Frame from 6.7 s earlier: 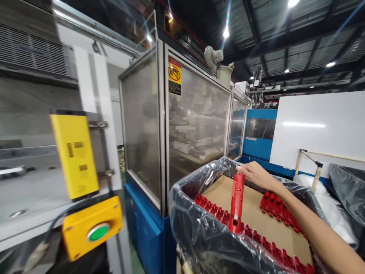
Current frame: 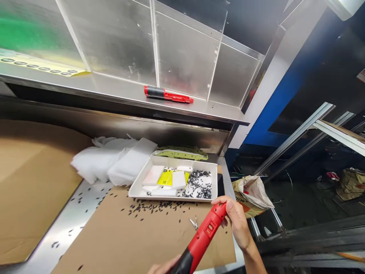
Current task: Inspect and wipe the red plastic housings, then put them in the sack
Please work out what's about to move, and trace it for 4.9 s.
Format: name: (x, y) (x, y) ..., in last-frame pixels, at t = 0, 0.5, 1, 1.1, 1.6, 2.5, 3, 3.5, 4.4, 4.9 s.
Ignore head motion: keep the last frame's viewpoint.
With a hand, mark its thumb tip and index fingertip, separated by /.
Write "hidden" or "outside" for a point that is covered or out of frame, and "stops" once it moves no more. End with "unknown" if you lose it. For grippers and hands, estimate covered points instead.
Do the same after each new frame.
red and black plastic housing: (201, 240) (187, 225) (163, 200) (157, 194) (157, 192) (164, 189) (164, 194) (160, 182) (173, 168) (169, 177)
right hand: (228, 201)/(212, 207) (215, 193)/(200, 198) (203, 173)/(193, 175) (196, 186)/(190, 190) (180, 191)/(180, 200) (185, 186)/(184, 193) (189, 191)/(189, 194) (192, 185)/(192, 192) (205, 204)/(203, 208) (196, 204)/(192, 190)

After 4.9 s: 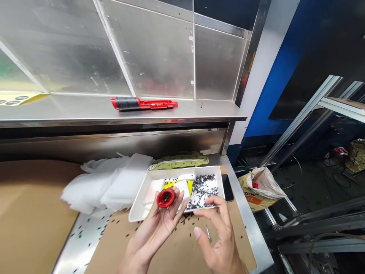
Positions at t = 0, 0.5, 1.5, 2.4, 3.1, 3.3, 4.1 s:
red and black plastic housing: (166, 199) (172, 196) (152, 187) (165, 200) (165, 206) (161, 205) (136, 198)
left hand: (161, 198)/(171, 186) (172, 197)/(178, 190) (172, 202)/(165, 195) (165, 199)/(173, 193) (161, 209)/(175, 199) (156, 209)/(173, 195) (155, 209)/(153, 198)
right hand: (200, 230)/(193, 215) (163, 256)/(172, 203) (207, 242)/(201, 234) (154, 250)/(170, 201) outside/(164, 218) (165, 270)/(173, 222) (207, 240)/(202, 241)

